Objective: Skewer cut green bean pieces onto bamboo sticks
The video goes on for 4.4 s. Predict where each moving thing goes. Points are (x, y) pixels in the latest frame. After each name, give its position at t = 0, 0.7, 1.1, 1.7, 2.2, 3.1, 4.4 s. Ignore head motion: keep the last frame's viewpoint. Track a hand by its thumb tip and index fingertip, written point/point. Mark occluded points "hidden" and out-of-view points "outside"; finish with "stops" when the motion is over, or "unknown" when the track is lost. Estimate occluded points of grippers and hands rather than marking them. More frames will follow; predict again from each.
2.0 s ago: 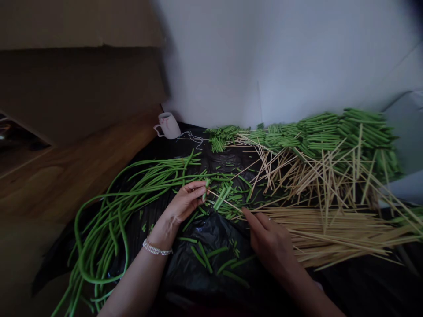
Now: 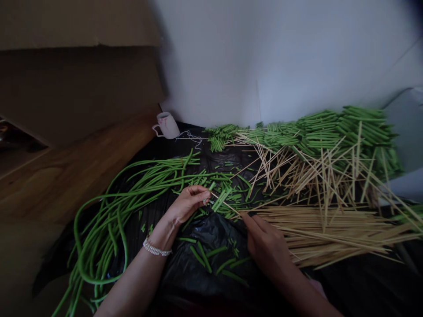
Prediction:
cut green bean piece: (210, 192) (215, 199) (216, 197) stops
cut green bean piece: hidden hidden hidden hidden hidden (198, 178) (208, 187)
left hand: (211, 194)/(209, 195) (216, 199)/(213, 200) (219, 204)/(216, 203) (199, 206)/(203, 205) (203, 201)/(205, 202) (201, 183)/(200, 183) (208, 190)/(208, 187)

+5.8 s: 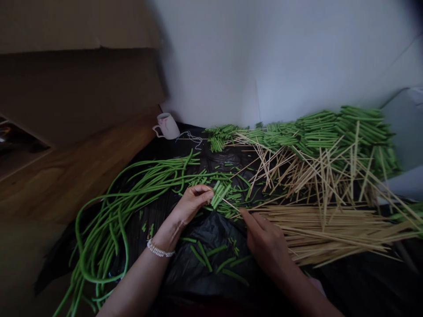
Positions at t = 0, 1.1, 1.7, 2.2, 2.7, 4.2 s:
bamboo skewer with green bean pieces: (229, 203) (235, 196) (233, 198) (228, 201) (228, 202) (226, 205)
cut green bean piece: (217, 195) (224, 187) (221, 188) (217, 193) (218, 193) (215, 197)
cut green bean piece: (214, 192) (222, 185) (219, 186) (215, 191) (216, 191) (213, 195)
cut green bean piece: hidden hidden hidden (205, 186) (208, 187) (211, 194)
left hand: (215, 195)/(214, 194) (192, 184)/(189, 188) (204, 187)/(203, 186) (206, 188)/(206, 185) (206, 189)/(207, 186) (212, 198)/(211, 197)
right hand: (253, 224)/(240, 210) (257, 217)/(247, 205) (255, 218)/(246, 207) (253, 222)/(241, 210) (253, 222)/(241, 210) (252, 224)/(240, 213)

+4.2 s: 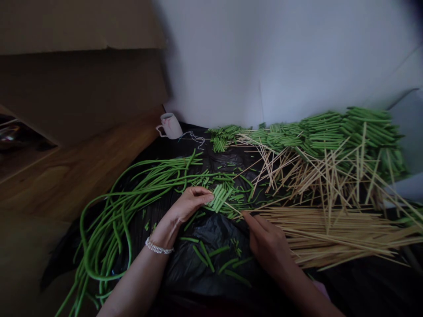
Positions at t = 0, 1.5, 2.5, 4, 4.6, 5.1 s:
bamboo skewer with green bean pieces: (229, 205) (236, 199) (231, 202) (230, 197) (224, 186) (366, 122)
cut green bean piece: (217, 197) (225, 188) (220, 193) (218, 188) (194, 169) (394, 58)
cut green bean piece: (215, 195) (223, 186) (218, 191) (216, 186) (191, 168) (397, 51)
cut green bean piece: (213, 194) (221, 185) (216, 191) (213, 185) (188, 166) (399, 45)
cut green bean piece: hidden (207, 182) (210, 185) (211, 184) (185, 166) (400, 39)
left hand: (215, 198)/(214, 197) (208, 186)/(208, 182) (210, 189)/(209, 185) (215, 193)/(213, 197) (188, 174)/(189, 172) (188, 174)/(194, 173)
right hand: (254, 225)/(242, 213) (258, 218)/(248, 207) (257, 223)/(244, 209) (259, 221)/(246, 208) (268, 213)/(256, 202) (336, 187)/(350, 177)

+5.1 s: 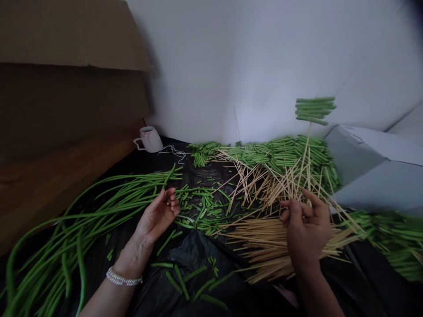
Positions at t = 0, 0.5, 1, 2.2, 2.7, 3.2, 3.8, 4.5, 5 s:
bamboo skewer with green bean pieces: (306, 150) (300, 167) hidden hidden hidden hidden hidden hidden hidden
short green bean length: hidden hidden hidden hidden hidden hidden hidden (185, 223) (188, 197)
left hand: (166, 191)/(173, 190) (170, 192)/(176, 191) (171, 193)/(176, 192) (173, 194)/(176, 191) (174, 195)/(177, 192) (175, 195)/(178, 192) (179, 197)/(182, 196) (183, 223)/(182, 224) (182, 203)/(187, 199)
right hand: (293, 200)/(302, 191) (293, 196)/(294, 189) (263, 218)/(259, 222) (270, 221)/(265, 221) (267, 221)/(262, 222) (266, 222)/(263, 225) (262, 221)/(259, 225) (221, 240)/(212, 231) (219, 245)/(209, 233)

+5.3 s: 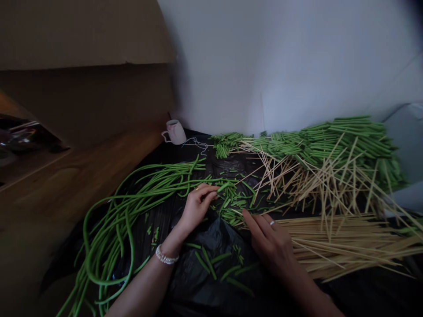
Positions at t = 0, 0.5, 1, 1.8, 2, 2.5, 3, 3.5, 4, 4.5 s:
short green bean length: (221, 188) (217, 199) (236, 213) (237, 213) (237, 211) (236, 219) (231, 224) (163, 175) (193, 188) hidden
left hand: (217, 193)/(221, 190) (219, 198)/(221, 190) (237, 218)/(240, 214) (233, 212)/(232, 217) (237, 210)/(236, 213) (237, 212)/(234, 211) (238, 230)/(240, 226) (168, 179)/(168, 176) (200, 184)/(200, 184) (199, 182)/(200, 180)
right hand: (255, 226)/(242, 211) (263, 216)/(253, 203) (250, 224)/(242, 214) (249, 220)/(243, 213) (247, 221)/(241, 218) (238, 225)/(235, 226) (234, 235)/(232, 239) (234, 237)/(226, 233) (235, 236)/(227, 233) (234, 239)/(225, 236)

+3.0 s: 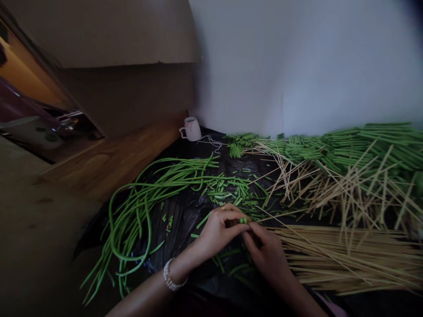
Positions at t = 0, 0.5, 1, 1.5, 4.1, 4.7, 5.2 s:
short green bean length: (243, 220) (180, 167) (208, 182) hidden hidden hidden hidden
long green bean: hidden hidden hidden hidden (353, 160) (283, 178) (277, 184)
left hand: (250, 227)/(252, 223) (184, 171)/(185, 168) (215, 179)/(214, 179) (212, 178)/(213, 176) (190, 183)/(195, 184) (250, 200)/(251, 203) (250, 201)/(251, 206)
right hand: (245, 232)/(243, 235) (245, 233)/(237, 229) (246, 233)/(238, 229) (245, 235)/(237, 231) (328, 169)/(317, 173) (256, 193)/(251, 193) (263, 189)/(259, 189)

